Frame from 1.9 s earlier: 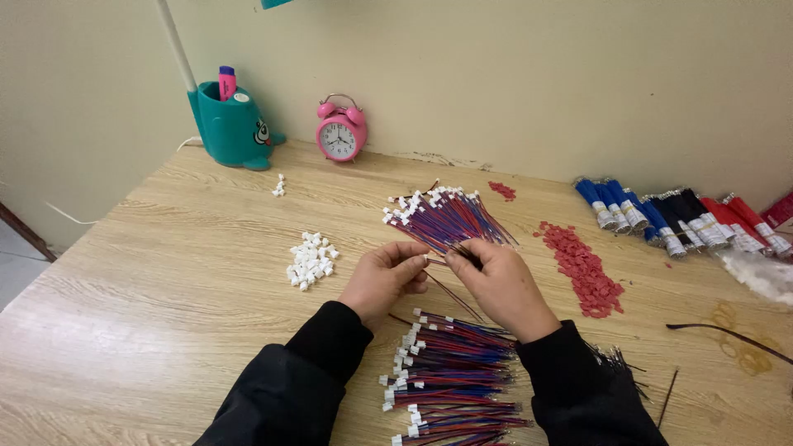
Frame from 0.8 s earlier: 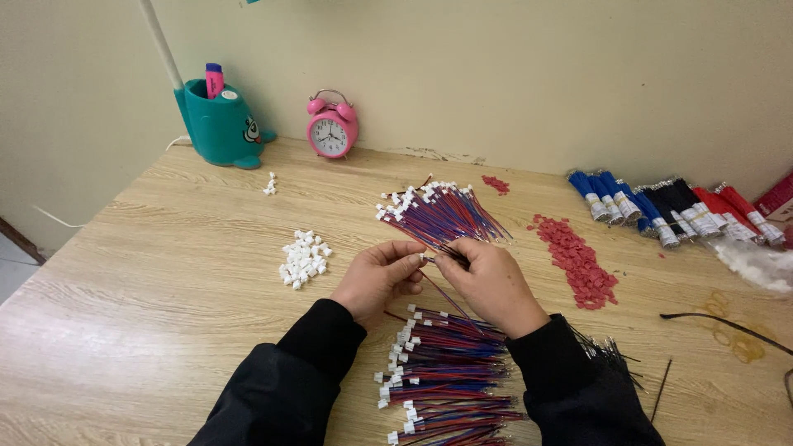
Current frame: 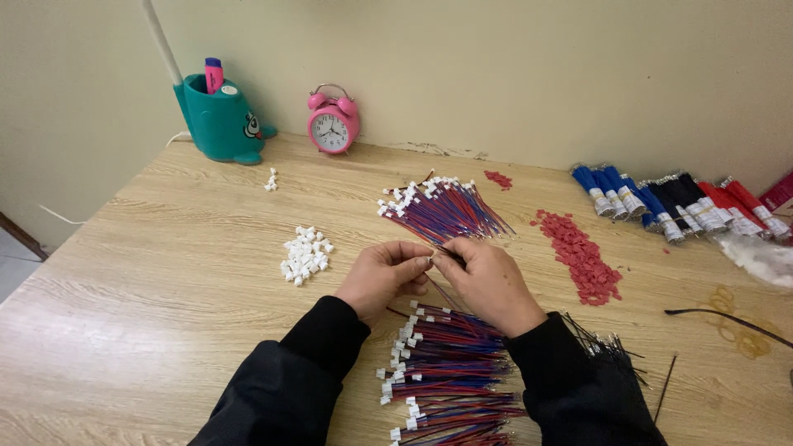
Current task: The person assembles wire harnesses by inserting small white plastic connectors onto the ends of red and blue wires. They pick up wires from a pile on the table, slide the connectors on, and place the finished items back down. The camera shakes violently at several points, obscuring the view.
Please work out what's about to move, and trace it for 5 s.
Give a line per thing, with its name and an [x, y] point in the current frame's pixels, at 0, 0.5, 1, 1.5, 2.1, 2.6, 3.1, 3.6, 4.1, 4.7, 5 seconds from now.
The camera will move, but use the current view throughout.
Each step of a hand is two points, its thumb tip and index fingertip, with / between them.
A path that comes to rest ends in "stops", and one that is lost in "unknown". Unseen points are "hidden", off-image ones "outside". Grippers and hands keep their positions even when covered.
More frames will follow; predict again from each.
red and blue wire harness with white connector: hidden [428, 290] [444, 296] [439, 285] [449, 284] [434, 260] [433, 258] [431, 259] [431, 258] [451, 285] [441, 298]
left hand: [427, 262]/[431, 254] [409, 257]/[410, 250] [435, 264]/[433, 260] [433, 258]/[432, 258] [429, 256]/[430, 255] [419, 257]/[427, 248] [418, 245]/[425, 252] [416, 242]/[424, 253] [417, 240]/[426, 251] [431, 248]/[428, 257] [418, 276]/[416, 276]
right hand: [438, 260]/[440, 256] [442, 262]/[447, 276] [435, 271]/[440, 288] [441, 263]/[435, 272] [440, 256]/[440, 255] [443, 258]/[442, 255] [440, 259]/[445, 258] [439, 258]/[443, 256] [438, 256]/[440, 256] [452, 246]/[446, 256] [444, 278]/[444, 283]

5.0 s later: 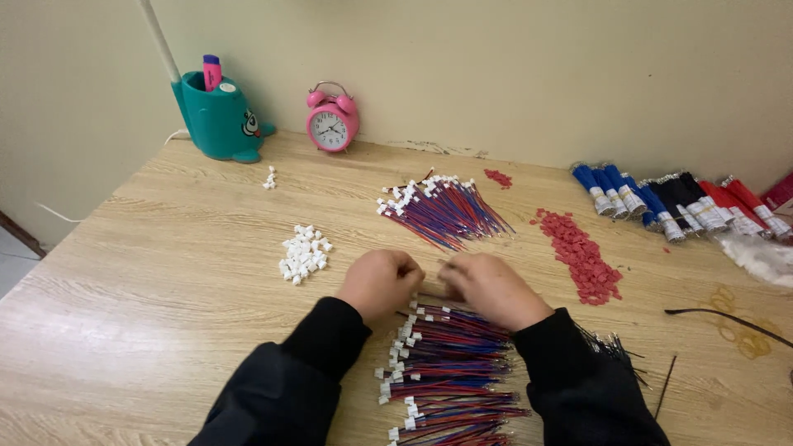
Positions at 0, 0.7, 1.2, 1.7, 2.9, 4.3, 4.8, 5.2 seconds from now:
red and blue wire harness with white connector: hidden [427, 233] [429, 244] [433, 256] [434, 256] [432, 260] [452, 314] [452, 314]
small bunch of black wires: [447, 264] [449, 265] [441, 237] [456, 249] [459, 248] [450, 254] hidden hidden
left hand: [417, 275]/[415, 274] [401, 225]/[405, 214] [415, 253]/[424, 236] [432, 256]/[431, 246] [423, 257]/[426, 242] [426, 260]/[426, 241] [386, 233]/[389, 221] [394, 233]/[394, 219]
right hand: [443, 277]/[443, 282] [445, 276]/[445, 292] [447, 246]/[441, 253] [441, 259]/[438, 261] [445, 248]/[443, 248] [436, 256]/[435, 255] [437, 278]/[440, 285] [434, 293]/[437, 302]

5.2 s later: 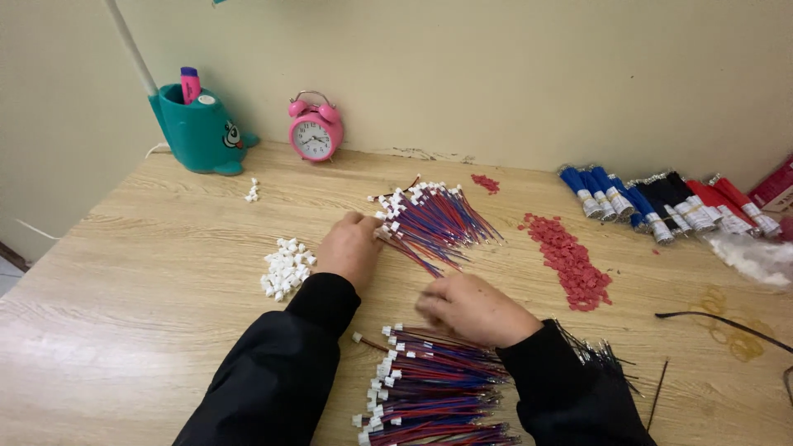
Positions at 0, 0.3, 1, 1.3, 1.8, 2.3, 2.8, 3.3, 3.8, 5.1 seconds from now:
red and blue wire harness with white connector: [411, 255] [410, 256] [413, 258] [413, 257] [422, 268] [420, 271] [423, 275] [450, 311] [442, 320] [442, 320]
left hand: [380, 243]/[380, 228] [383, 249]/[384, 240] [384, 257]/[379, 248] [393, 251]/[390, 242] [409, 268]/[411, 255] [408, 270]/[411, 259] [413, 274]/[415, 263] [408, 294]/[413, 284] [393, 274]/[399, 259] [411, 271]/[415, 260]
right hand: [419, 306]/[424, 314] [433, 268]/[433, 268] [432, 274]/[431, 270] [435, 266]/[427, 261] [430, 263]/[428, 262] [428, 268]/[426, 267] [427, 273]/[426, 272] [448, 260]/[443, 265] [457, 281]/[469, 286] [433, 267]/[426, 263]

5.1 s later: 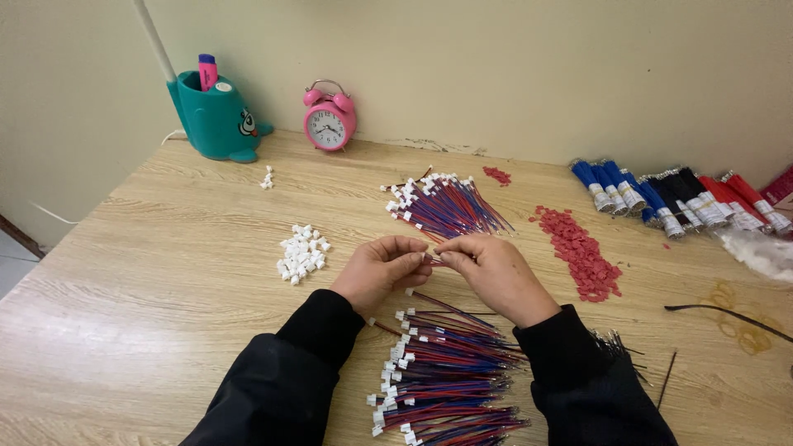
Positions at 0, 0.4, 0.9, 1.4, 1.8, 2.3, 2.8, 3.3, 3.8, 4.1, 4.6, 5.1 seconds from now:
red and blue wire harness with white connector: [439, 264] [437, 264] [434, 264] [434, 263] [434, 264] [434, 267] [432, 301] [451, 306] stops
bunch of black wires with metal tips: hidden hidden hidden hidden hidden hidden hidden [614, 380] [615, 367] [603, 365] [609, 341] [709, 332]
left hand: [421, 259]/[425, 248] [417, 258]/[423, 247] [419, 261]/[424, 251] [419, 260]/[423, 250] [420, 262]/[424, 251] [426, 266]/[430, 258] [393, 267]/[399, 243] [406, 260]/[405, 251] stops
right hand: [443, 254]/[436, 250] [445, 255]/[440, 251] [442, 261]/[442, 256] [442, 262]/[443, 260] [441, 262]/[444, 257] [437, 268]/[438, 264] [428, 293]/[429, 297] [613, 346]/[620, 336] [573, 353]/[587, 326] [572, 337]/[575, 329] [595, 330]/[594, 330] [713, 311]/[693, 295]

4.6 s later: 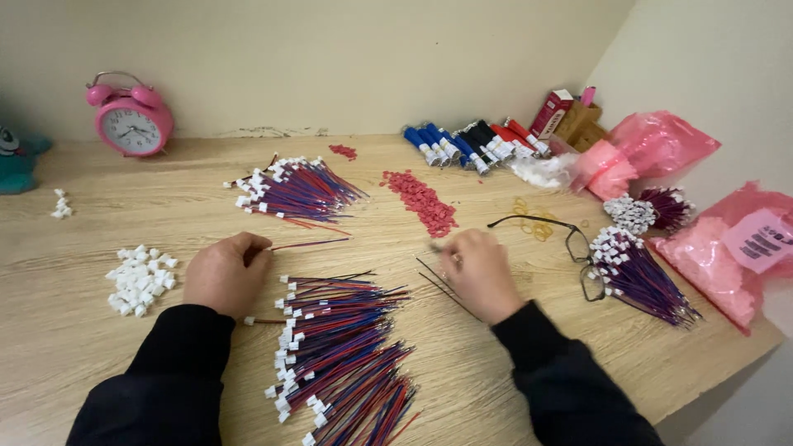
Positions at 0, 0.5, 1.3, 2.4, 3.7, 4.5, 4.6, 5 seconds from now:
red and blue wire harness with white connector: [309, 244] [308, 243] [307, 245] [292, 237] [304, 239] [321, 238] [324, 240] [311, 238]
bunch of black wires with metal tips: [456, 263] [507, 229] [437, 325] [372, 207] [323, 221] [336, 211] [335, 208] [328, 222]
left hand: [266, 256]/[266, 247] [265, 255]/[264, 245] [266, 253]/[266, 250] [256, 246]/[267, 236] [303, 232]/[307, 228] [291, 242]/[297, 230] [293, 246]/[298, 232] [294, 241]/[294, 224]
right hand: [445, 258]/[445, 259] [507, 214]/[494, 207] [418, 338]/[424, 338] [362, 215]/[348, 210] [309, 233]/[307, 229] [323, 222]/[324, 218] [324, 215]/[322, 214] [319, 234]/[319, 228]

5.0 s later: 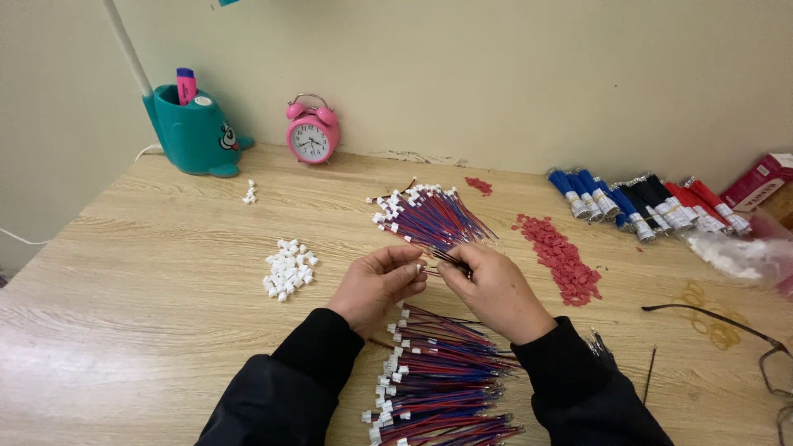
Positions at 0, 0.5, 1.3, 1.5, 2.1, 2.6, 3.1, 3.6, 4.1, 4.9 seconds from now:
red and blue wire harness with white connector: [435, 273] [433, 273] [431, 279] [431, 277] [430, 288] [436, 321] [436, 321] [436, 321] hidden hidden
red and blue wire harness with white connector: hidden hidden hidden hidden hidden hidden [418, 250] [422, 233] [435, 256] [434, 266]
bunch of black wires with metal tips: [456, 263] [458, 262] [447, 269] [446, 267] [445, 276] [459, 270] [459, 250] [454, 244] [451, 256] [460, 254]
left hand: [416, 270]/[420, 254] [418, 272]/[420, 256] [420, 276]/[419, 259] [420, 271]/[417, 254] [409, 279]/[411, 262] [387, 232]/[401, 213] [381, 248]/[388, 241] [388, 225]/[392, 217] [427, 254]/[428, 247] [417, 263]/[420, 244]
right hand: [444, 271]/[444, 265] [441, 273]/[442, 272] [436, 280]/[436, 277] [433, 273]/[436, 273] [430, 287]/[437, 287] [447, 277]/[455, 290] [454, 260]/[450, 261] [452, 246]/[447, 264] [443, 262]/[439, 261] [449, 253]/[445, 250]

